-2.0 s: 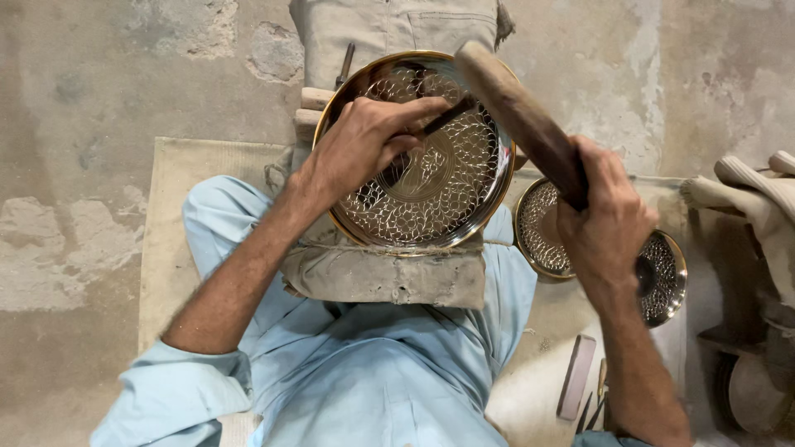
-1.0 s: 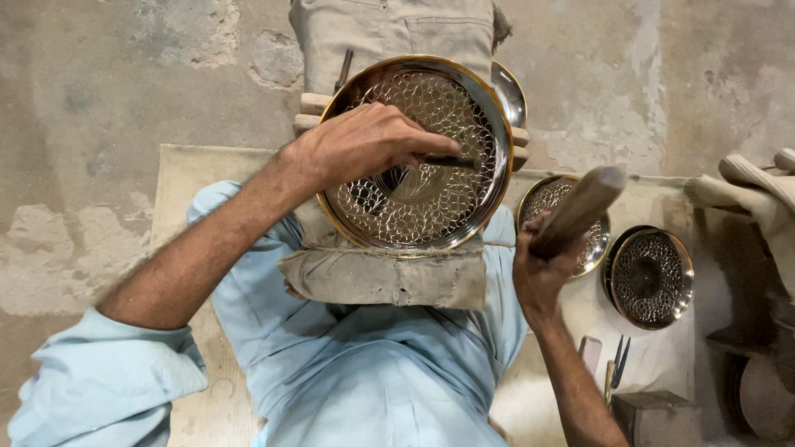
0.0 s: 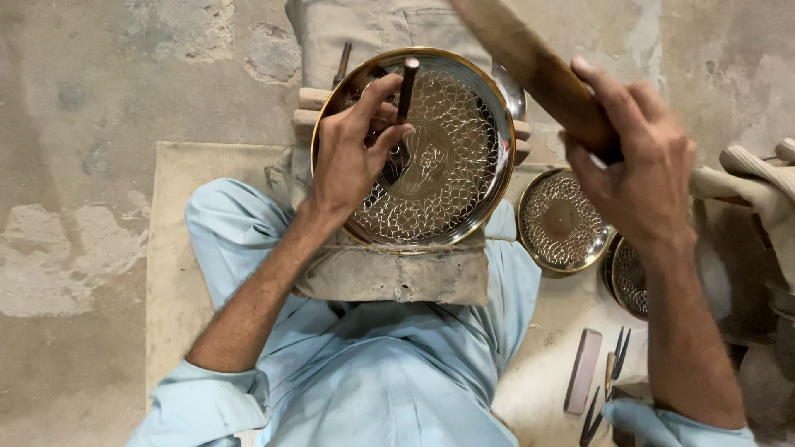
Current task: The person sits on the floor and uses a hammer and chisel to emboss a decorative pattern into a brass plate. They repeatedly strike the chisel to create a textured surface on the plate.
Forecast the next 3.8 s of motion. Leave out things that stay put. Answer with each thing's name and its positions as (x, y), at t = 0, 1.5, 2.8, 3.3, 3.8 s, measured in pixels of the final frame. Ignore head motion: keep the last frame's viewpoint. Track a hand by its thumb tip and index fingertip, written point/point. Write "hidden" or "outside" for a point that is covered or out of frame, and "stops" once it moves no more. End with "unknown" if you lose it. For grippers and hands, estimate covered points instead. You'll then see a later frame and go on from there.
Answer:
dark metal chisel: (405, 102) (406, 107) (424, 115) (443, 137) (450, 169)
wooden mallet stick: (559, 89) (559, 82) (586, 101) (600, 152) (550, 237)
left hand: (406, 120)/(403, 78) (410, 126)/(401, 81) (413, 141)/(427, 95) (423, 156)/(460, 115) (418, 154)/(471, 153)
right hand: (568, 136)/(592, 69) (588, 109)/(560, 53) (564, 143)/(573, 88) (549, 199)/(572, 156) (518, 229)/(540, 209)

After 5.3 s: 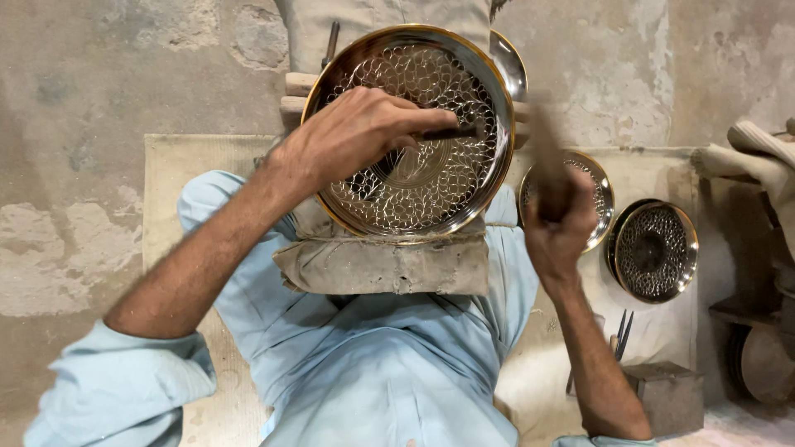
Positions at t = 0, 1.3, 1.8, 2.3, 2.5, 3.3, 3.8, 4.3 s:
dark metal chisel: (442, 133) (385, 102) (397, 101) (398, 95) (409, 104) (411, 109) (393, 109) (385, 112)
wooden mallet stick: (549, 168) (536, 53) (570, 57) (579, 83) (567, 72) (547, 98) (571, 78) (559, 71)
left hand: (415, 142)/(458, 117) (399, 117)/(379, 72) (403, 116)/(397, 71) (401, 112)/(394, 68) (407, 126)/(410, 79) (402, 128)/(416, 87) (397, 126)/(394, 83) (394, 131)/(380, 87)
right hand: (533, 194)/(566, 170) (583, 81)/(541, 8) (602, 76)/(567, 11) (604, 93)/(564, 40) (583, 135)/(588, 55) (589, 124)/(583, 67) (577, 88)/(545, 38) (577, 88)/(538, 27)

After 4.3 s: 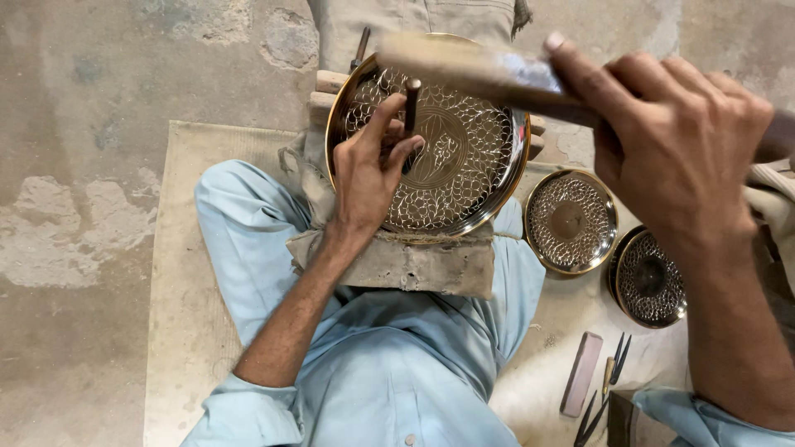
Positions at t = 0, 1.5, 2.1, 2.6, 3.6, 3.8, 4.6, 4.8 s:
dark metal chisel: (410, 119) (434, 124) (457, 144) (465, 168) (401, 106) (414, 112) (442, 129) (443, 130)
wooden mallet stick: (584, 93) (563, 132) (588, 184) (592, 232) (555, 148) (540, 165) (547, 138) (546, 142)
left hand: (416, 138)/(408, 96) (430, 140)/(439, 99) (437, 159)/(473, 129) (439, 149)/(494, 153) (403, 126)/(401, 82) (414, 140)/(415, 88) (430, 150)/(453, 108) (432, 152)/(456, 107)
right hand: (598, 111)/(569, 51) (597, 159)/(596, 96) (565, 207)/(599, 170) (543, 228)/(567, 204) (508, 184)/(539, 159) (501, 200)/(525, 178) (580, 190)/(594, 126) (575, 191)/(588, 131)

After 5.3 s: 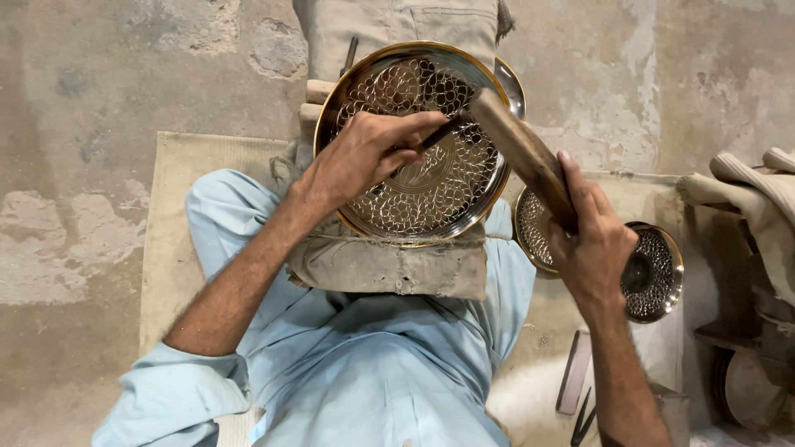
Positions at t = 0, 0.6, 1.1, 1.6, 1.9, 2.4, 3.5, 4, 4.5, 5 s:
dark metal chisel: (435, 137) (453, 158) (458, 166) (457, 181) (462, 179) (450, 139) (383, 90) (391, 94) (411, 85) (405, 84)
wooden mallet stick: (532, 165) (580, 197) (532, 213) (555, 237) (526, 214) (525, 181) (545, 46) (594, 38) (585, 45) (569, 29)
left hand: (419, 162)/(446, 119) (425, 174)/(466, 150) (429, 164)/(481, 150) (433, 159)/(483, 168) (428, 158)/(483, 162) (417, 138)/(456, 131) (402, 107)/(377, 68) (404, 108)/(376, 62) (413, 106)/(411, 62) (411, 109)/(404, 67)
right hand: (547, 216)/(572, 158) (554, 219)/(585, 188) (527, 246)/(559, 212) (526, 234)/(546, 226) (523, 232)/(547, 212) (535, 219)/(556, 183) (570, 67)/(546, 12) (581, 38)/outside (601, 82)/(584, 3) (594, 81)/(581, 6)

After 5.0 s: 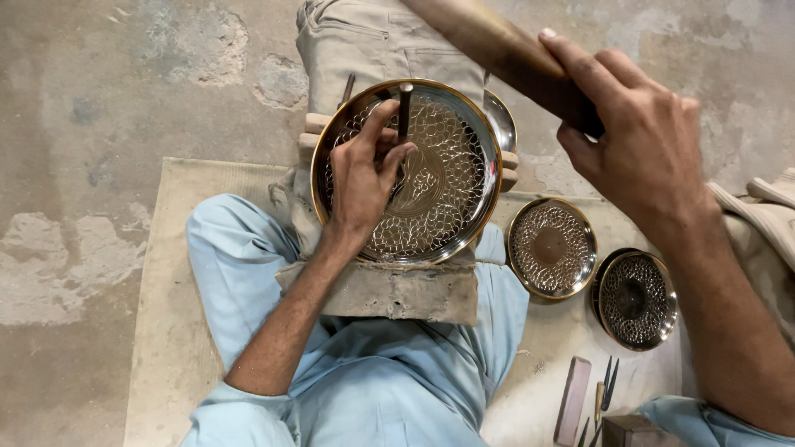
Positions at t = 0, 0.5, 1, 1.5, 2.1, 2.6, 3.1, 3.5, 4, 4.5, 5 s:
dark metal chisel: (404, 122) (413, 126) (442, 152) (451, 172) (451, 164) (401, 122) (396, 121) (386, 127) (389, 129) (401, 123) (400, 123)
wooden mallet stick: (547, 77) (550, 96) (550, 178) (530, 211) (518, 196) (540, 150) (567, 76) (539, 78) (541, 92) (562, 83) (553, 77)
left hand: (409, 143)/(403, 107) (412, 147)/(415, 109) (429, 165)/(459, 137) (425, 162)/(464, 163) (425, 166)/(460, 153) (405, 142)/(401, 99) (407, 145)/(392, 99) (398, 143)/(379, 102) (401, 137)/(385, 104) (409, 147)/(398, 97) (407, 149)/(394, 101)
right hand: (571, 120)/(556, 59) (570, 141)/(555, 81) (559, 212)/(580, 156) (527, 248)/(560, 211) (525, 238)/(546, 200) (557, 203)/(566, 146) (581, 116)/(572, 57) (554, 93)/(522, 38) (562, 114)/(522, 53) (581, 120)/(573, 47) (565, 121)/(556, 54)

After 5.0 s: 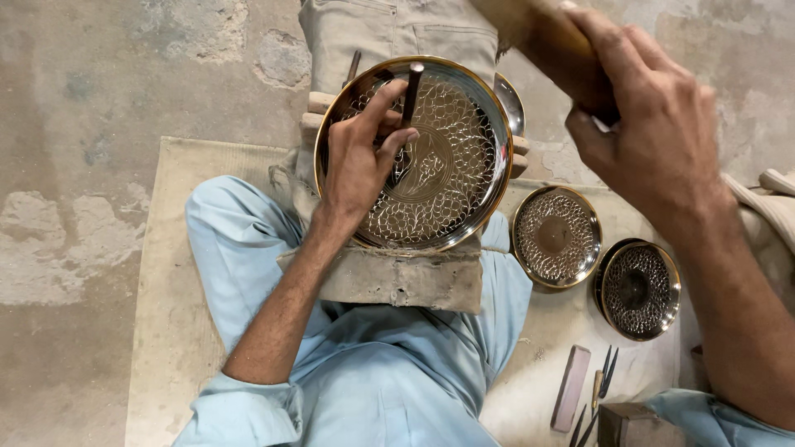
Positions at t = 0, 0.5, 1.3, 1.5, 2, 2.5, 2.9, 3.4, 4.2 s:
dark metal chisel: (409, 106) (408, 109) (387, 123) (374, 123) (364, 135) (373, 133) (373, 130) (381, 121) (412, 113)
wooden mallet stick: (574, 60) (569, 66) (561, 80) (517, 58) (507, 79) (532, 81) (527, 70) (542, 65) (596, 86)
left hand: (415, 133)/(404, 82) (412, 131)/(409, 86) (402, 135)/(378, 97) (393, 134)/(371, 109) (389, 142)/(369, 132) (396, 137)/(373, 126) (396, 135)/(377, 128) (404, 135)/(380, 111) (416, 134)/(411, 91)
right hand: (583, 108)/(579, 35) (584, 117)/(567, 62) (573, 87)/(535, 37) (543, 75)/(501, 35) (493, 78)/(443, 42) (534, 76)/(477, 49) (544, 67)/(482, 32) (575, 87)/(511, 47) (606, 129)/(603, 82)

